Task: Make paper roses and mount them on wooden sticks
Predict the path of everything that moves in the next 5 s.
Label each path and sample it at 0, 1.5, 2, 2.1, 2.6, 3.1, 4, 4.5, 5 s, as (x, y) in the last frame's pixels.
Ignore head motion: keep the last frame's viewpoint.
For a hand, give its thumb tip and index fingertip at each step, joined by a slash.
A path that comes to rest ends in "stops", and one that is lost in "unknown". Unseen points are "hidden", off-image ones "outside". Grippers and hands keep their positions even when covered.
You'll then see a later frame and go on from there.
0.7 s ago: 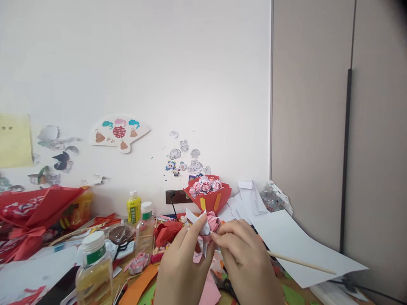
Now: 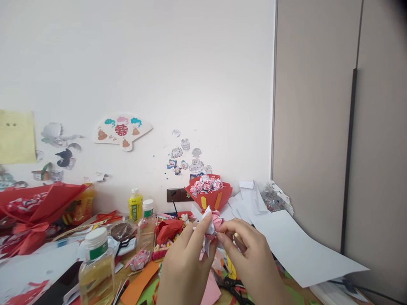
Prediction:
pink and white paper rose: (212, 223) (206, 222) (208, 219) (209, 220) (211, 224) (213, 225) (217, 230) stops
long wooden stick: (245, 247) (260, 247) (242, 242) (238, 241) (283, 251) (288, 264) (293, 266) (289, 259) (289, 265)
left hand: (207, 236)/(211, 215) (202, 232)/(202, 212) (209, 232)/(202, 208) (212, 233)/(203, 208) (214, 234)/(208, 212) (210, 236)/(207, 218) (211, 242)/(213, 228) stops
right hand: (220, 232)/(216, 237) (220, 245)/(207, 232) (229, 251)/(223, 229) (240, 244)/(231, 230) (235, 230)/(226, 226) (231, 230)/(223, 229) (235, 231)/(228, 230) (233, 234)/(223, 229) (232, 230)/(227, 224)

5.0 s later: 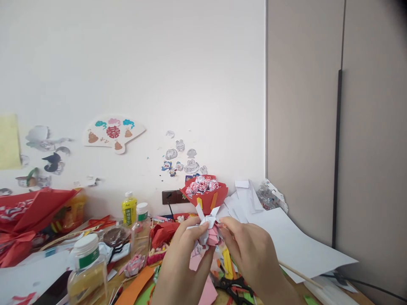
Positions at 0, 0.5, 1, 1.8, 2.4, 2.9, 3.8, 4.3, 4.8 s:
long wooden stick: (280, 263) (277, 263) (256, 255) (252, 250) (260, 252) (276, 258) (280, 262) (278, 259) (276, 262)
right hand: (225, 230)/(220, 224) (224, 228)/(221, 231) (224, 226)/(218, 231) (222, 226)/(220, 235) (226, 227)/(221, 231) (229, 227)/(224, 232) (229, 231)/(219, 232) stops

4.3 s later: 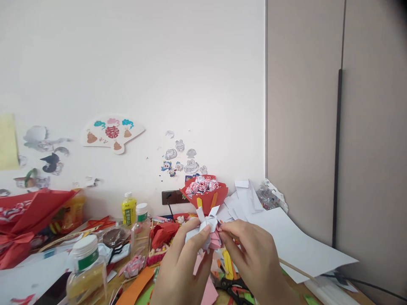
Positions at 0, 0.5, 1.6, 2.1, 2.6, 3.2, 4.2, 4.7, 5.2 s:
long wooden stick: (280, 260) (278, 263) (287, 266) (263, 246) (263, 249) (268, 253) (271, 253) (269, 254) (256, 249)
left hand: (202, 245)/(209, 229) (204, 247)/(209, 231) (207, 248)/(212, 232) (206, 247)/(210, 231) (204, 247)/(210, 231) (204, 246)/(210, 231) (205, 245)/(212, 230) (204, 246)/(211, 230) (208, 243)/(204, 222)
right hand: (226, 232)/(221, 233) (226, 232)/(219, 235) (227, 233)/(221, 233) (225, 229)/(224, 233) (229, 229)/(223, 233) (229, 233)/(221, 227) (228, 234)/(222, 228) (228, 233)/(221, 229) (227, 232)/(216, 223)

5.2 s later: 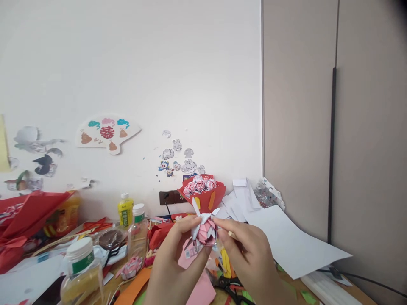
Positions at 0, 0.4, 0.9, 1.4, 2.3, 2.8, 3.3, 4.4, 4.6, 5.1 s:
pink and white paper rose: (205, 231) (203, 232) (205, 236) (209, 238) (210, 239) (210, 273) (205, 284) (203, 285) (205, 284) (206, 282)
long wooden stick: (251, 247) (241, 236) (271, 239) (277, 246) (281, 251) (264, 281) (261, 291) (260, 286) (263, 289) (261, 294)
left hand: (205, 242)/(200, 222) (205, 245)/(199, 218) (202, 246)/(202, 225) (203, 246)/(207, 226) (203, 248)/(209, 228) (207, 295)/(215, 261) (201, 300)/(210, 274) (199, 294)/(205, 271) (198, 295)/(204, 272) (202, 293)/(207, 270)
right hand: (223, 231)/(212, 222) (229, 232)/(216, 219) (220, 233)/(215, 238) (221, 232)/(216, 239) (223, 233)/(216, 237) (222, 262)/(218, 270) (213, 274)/(211, 282) (215, 278)/(209, 282) (215, 277)/(210, 285) (216, 274)/(210, 280)

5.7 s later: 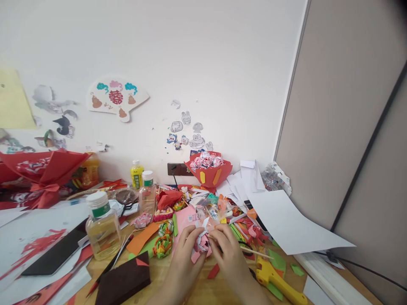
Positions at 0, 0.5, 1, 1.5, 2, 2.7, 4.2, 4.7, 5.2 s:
long wooden stick: (245, 250) (252, 262) (253, 258) (254, 258) (254, 263) (252, 258) stops

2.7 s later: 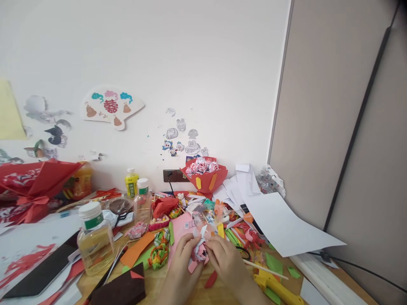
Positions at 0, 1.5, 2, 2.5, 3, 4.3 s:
pink and white paper rose: (201, 250) (201, 249) (201, 249) (201, 245) (198, 242) (202, 249)
long wooden stick: (248, 263) (246, 262) (249, 265) (249, 262) (246, 261) (245, 254)
left hand: (197, 256)/(202, 240) (195, 256)/(202, 238) (195, 257)/(202, 238) (199, 250)/(202, 234) (201, 250)/(196, 233) (200, 259)/(204, 239)
right hand: (210, 246)/(204, 249) (210, 244)/(205, 246) (211, 243)/(206, 246) (213, 241)/(208, 240) (213, 246)/(205, 237) (212, 243)/(208, 248)

